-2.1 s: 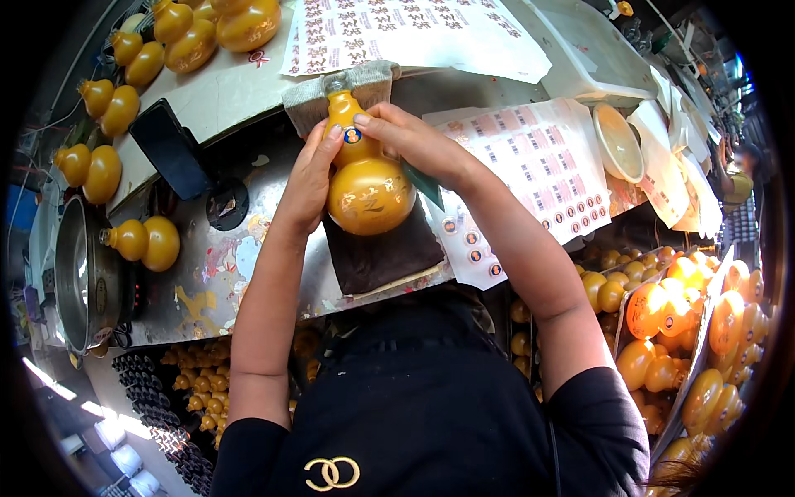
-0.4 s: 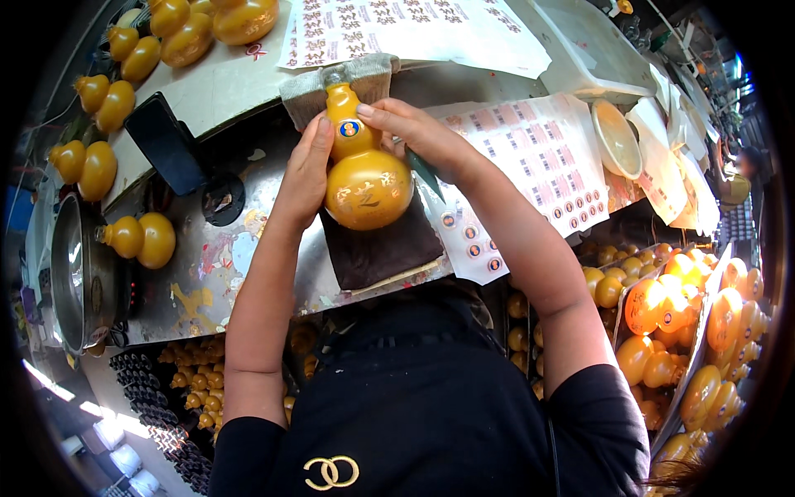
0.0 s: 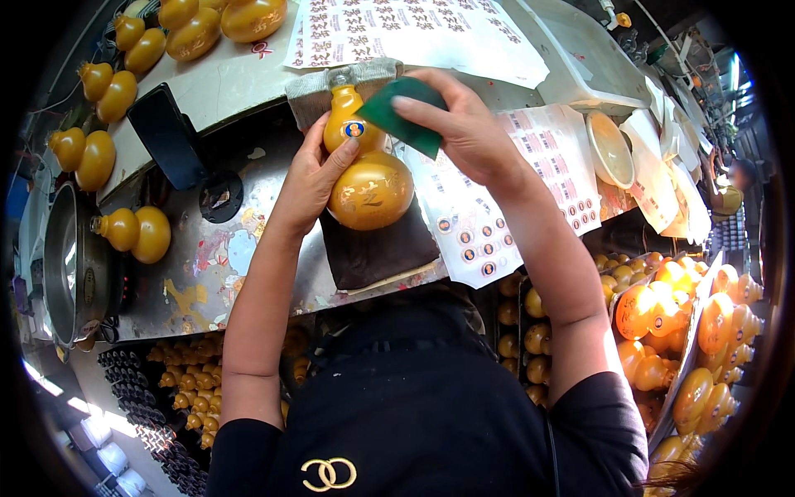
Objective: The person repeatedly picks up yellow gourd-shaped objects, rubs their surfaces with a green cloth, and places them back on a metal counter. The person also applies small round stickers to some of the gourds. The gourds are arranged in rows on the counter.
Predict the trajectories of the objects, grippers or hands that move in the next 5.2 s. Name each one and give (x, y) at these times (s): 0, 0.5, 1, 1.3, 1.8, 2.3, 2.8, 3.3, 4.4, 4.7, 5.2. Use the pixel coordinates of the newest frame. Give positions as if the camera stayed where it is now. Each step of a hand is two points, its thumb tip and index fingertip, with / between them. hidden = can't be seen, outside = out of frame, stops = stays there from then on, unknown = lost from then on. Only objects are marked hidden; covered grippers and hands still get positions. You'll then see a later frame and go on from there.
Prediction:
yellow gourd bottle with round sticker: (365, 166) (363, 166) (362, 164) (360, 165) (361, 164) (361, 164) (376, 182) (167, 41) (234, 44) stops
green squeegee pad: (401, 114) (369, 113) (357, 152) (357, 167) (393, 131) (374, 85) (446, 113) (477, 190) (482, 207) (475, 207) (464, 225)
left hand: (354, 136)/(345, 112) (317, 122)/(344, 111) (298, 117)/(347, 111) (299, 115)/(347, 112) (334, 116)/(351, 114) (330, 122)/(351, 113) (353, 118)/(357, 117) outside (122, 22)/(117, 20) (129, 21)/(122, 20) unknown
right hand: (402, 97)/(389, 91) (372, 121)/(364, 105) (387, 161)/(376, 156) (384, 172)/(370, 166) (397, 139)/(393, 122) (375, 85)/(378, 64) (445, 110)/(450, 96) (481, 184)/(481, 174) (492, 189)/(487, 188) (485, 190)/(480, 187) (475, 206)/(471, 203)

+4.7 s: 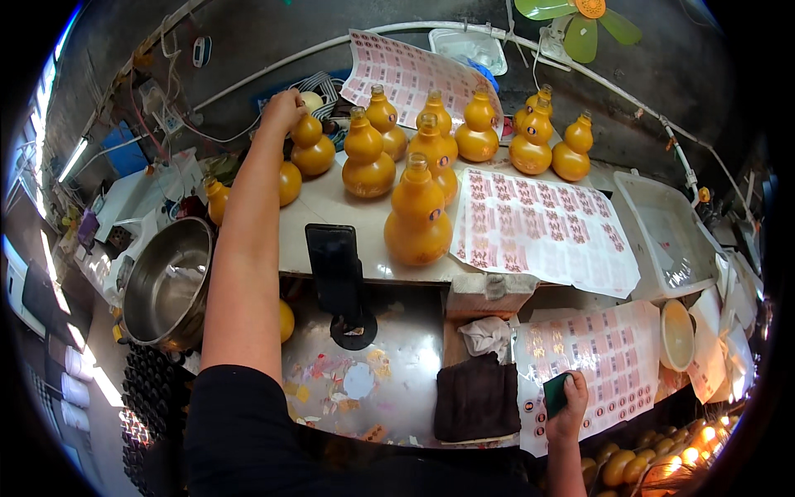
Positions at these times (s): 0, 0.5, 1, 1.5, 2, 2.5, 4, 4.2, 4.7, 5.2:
yellow gourd bottle: (311, 145) (246, 114) (151, 244) (168, 269) (161, 277) (138, 279) (476, 336) (474, 336) (467, 336) (467, 334)
green squeegee pad: (556, 393) (544, 406) (542, 406) (545, 408) (546, 411) (542, 411) (515, 422) (513, 439) (584, 417) (624, 398)
left hand: (306, 111)/(299, 105) (206, 81)/(208, 80) (134, 222)/(129, 219) (166, 275)/(166, 272) (165, 275)/(163, 270) (115, 253)/(108, 256) (475, 385)/(482, 343) (470, 385)/(463, 336) (477, 384)/(467, 340) (473, 379)/(465, 335)
right hand: (568, 380)/(565, 377) (557, 393)/(555, 390) (556, 392)/(553, 386) (559, 394)/(556, 388) (561, 396)/(557, 390) (567, 389)/(549, 397) (508, 380)/(513, 346) (505, 397)/(517, 359) (581, 429)/(587, 414) (642, 372)/(642, 361)

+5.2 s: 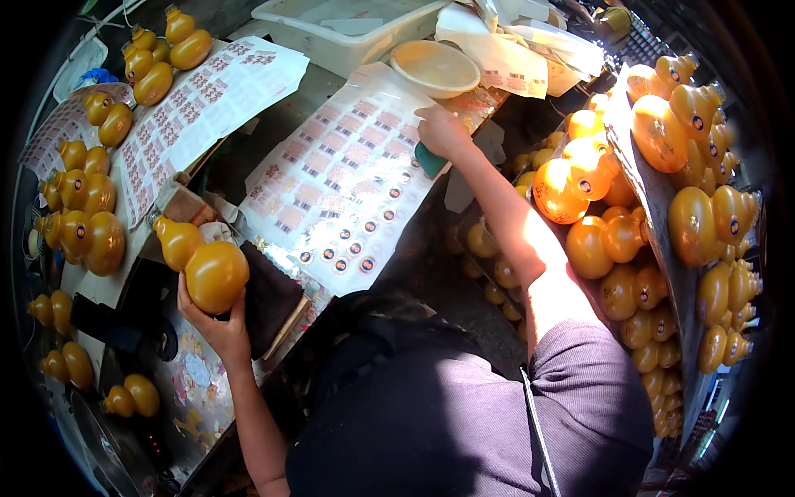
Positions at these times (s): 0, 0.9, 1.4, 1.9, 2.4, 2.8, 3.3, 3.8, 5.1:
green squeegee pad: (429, 159) (417, 252) (428, 239) (402, 243) (271, 300) (291, 265) (286, 276) (288, 277) (250, 281)
barcode label decal: hidden hidden (399, 204) (356, 206) (220, 283) (223, 276) (221, 275) (218, 277) (223, 283)
left hand: (237, 290)/(180, 274) (237, 288)/(181, 275) (239, 290)/(183, 277) (247, 290)/(189, 273) (242, 299)/(187, 270) (213, 291)/(192, 264) (208, 288)/(191, 264) (203, 285)/(188, 261) (214, 292)/(189, 267)
right hand: (419, 124)/(413, 116) (396, 214)/(374, 196) (404, 210)/(409, 217) (366, 207)/(368, 205) (218, 284)/(226, 272) (225, 272)/(230, 244) (219, 272)/(230, 245) (225, 282)/(229, 242) (247, 280)/(254, 255)

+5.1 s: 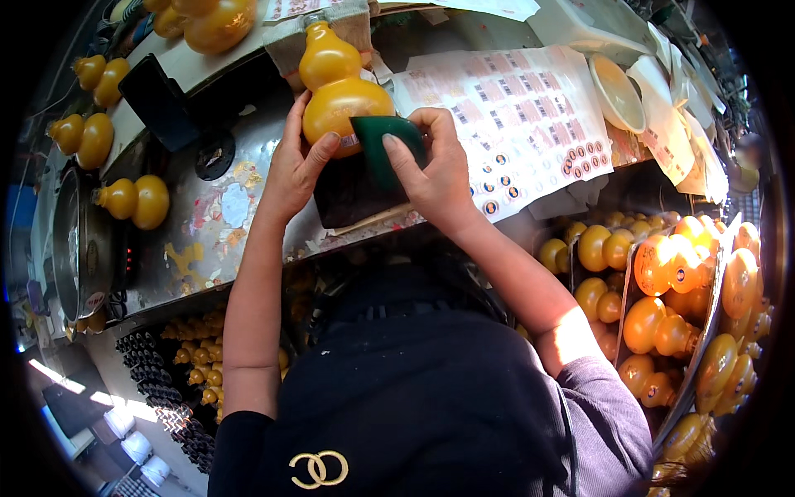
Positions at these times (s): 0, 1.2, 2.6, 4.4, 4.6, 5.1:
green squeegee pad: (388, 145) (421, 170) (353, 72) (349, 76) (369, 56) (402, 112)
left hand: (336, 131)/(310, 94) (342, 105)/(319, 88) (298, 89)/(320, 85) (323, 113)/(313, 91) (338, 93)/(316, 84) (324, 92)/(317, 82)
right hand: (387, 142)/(409, 124) (360, 110)/(386, 100) (348, 71)/(353, 48) (345, 74)/(344, 48) (365, 59)/(376, 40) (401, 111)/(419, 97)

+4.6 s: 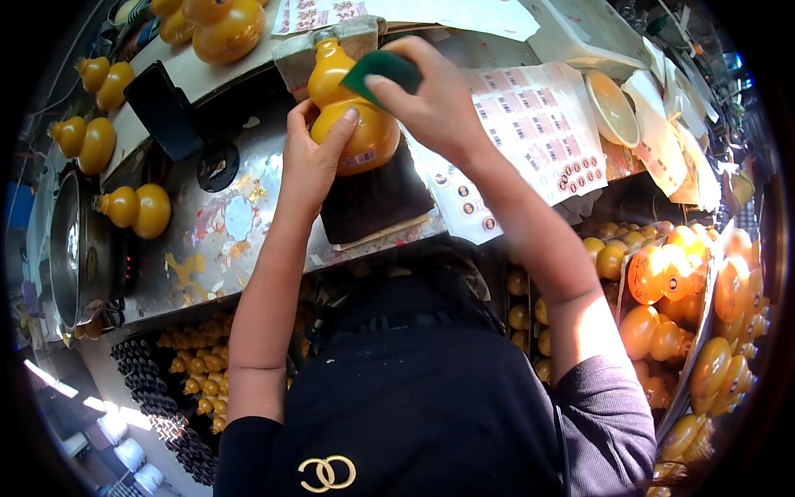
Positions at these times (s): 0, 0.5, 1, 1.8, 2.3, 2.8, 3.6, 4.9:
green squeegee pad: (379, 77) (408, 132) (342, 184) (370, 176) (397, 73) (477, 67) (506, 93) (462, 150)
Chinese character decal: hidden hidden hidden hidden hidden (477, 18) (478, 19) (392, 75)
left hand: (346, 111)/(323, 101) (333, 110)/(325, 98) (316, 110)/(339, 108) (315, 127)/(318, 106) (360, 174)/(306, 103) (364, 172)/(330, 109) (360, 174)/(325, 114) (371, 174)/(320, 105)
right hand: (375, 80)/(386, 61) (407, 131)/(425, 118) (363, 203)/(347, 202) (394, 197)/(383, 191) (395, 86)/(402, 64) (471, 16)/(461, 12) (477, 55)/(489, 6) (415, 84)/(408, 71)

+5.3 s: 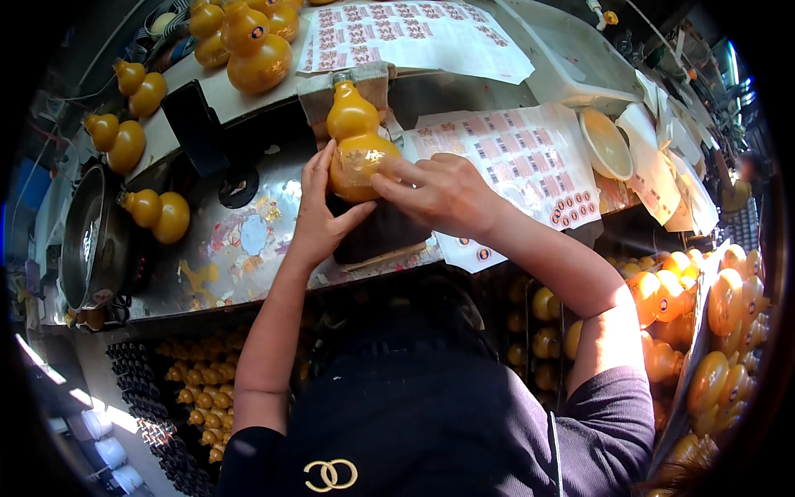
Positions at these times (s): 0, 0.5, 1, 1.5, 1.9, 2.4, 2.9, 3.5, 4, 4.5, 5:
green squeegee pad: (447, 194) (440, 206) (435, 218) (433, 216) (434, 221) (434, 223) (432, 219) (430, 181) (400, 197) (412, 194) (379, 214)
left hand: (373, 206)/(334, 143) (343, 173)/(327, 146) (338, 176)/(330, 151) (342, 178)/(328, 150) (350, 184)/(333, 148) (348, 184)/(331, 149) (341, 176)/(332, 147) (338, 169)/(333, 144) (349, 171)/(344, 144) (329, 161)/(336, 143) (323, 158)/(326, 141)
right hand: (404, 199)/(384, 182) (391, 153)/(382, 155) (384, 167)/(382, 169) (383, 168)/(381, 163) (381, 174)/(380, 161) (382, 175)/(382, 163) (384, 166)/(385, 160) (444, 149)/(420, 151) (401, 199)/(415, 190) (415, 205)/(421, 193) (381, 223)/(385, 212)

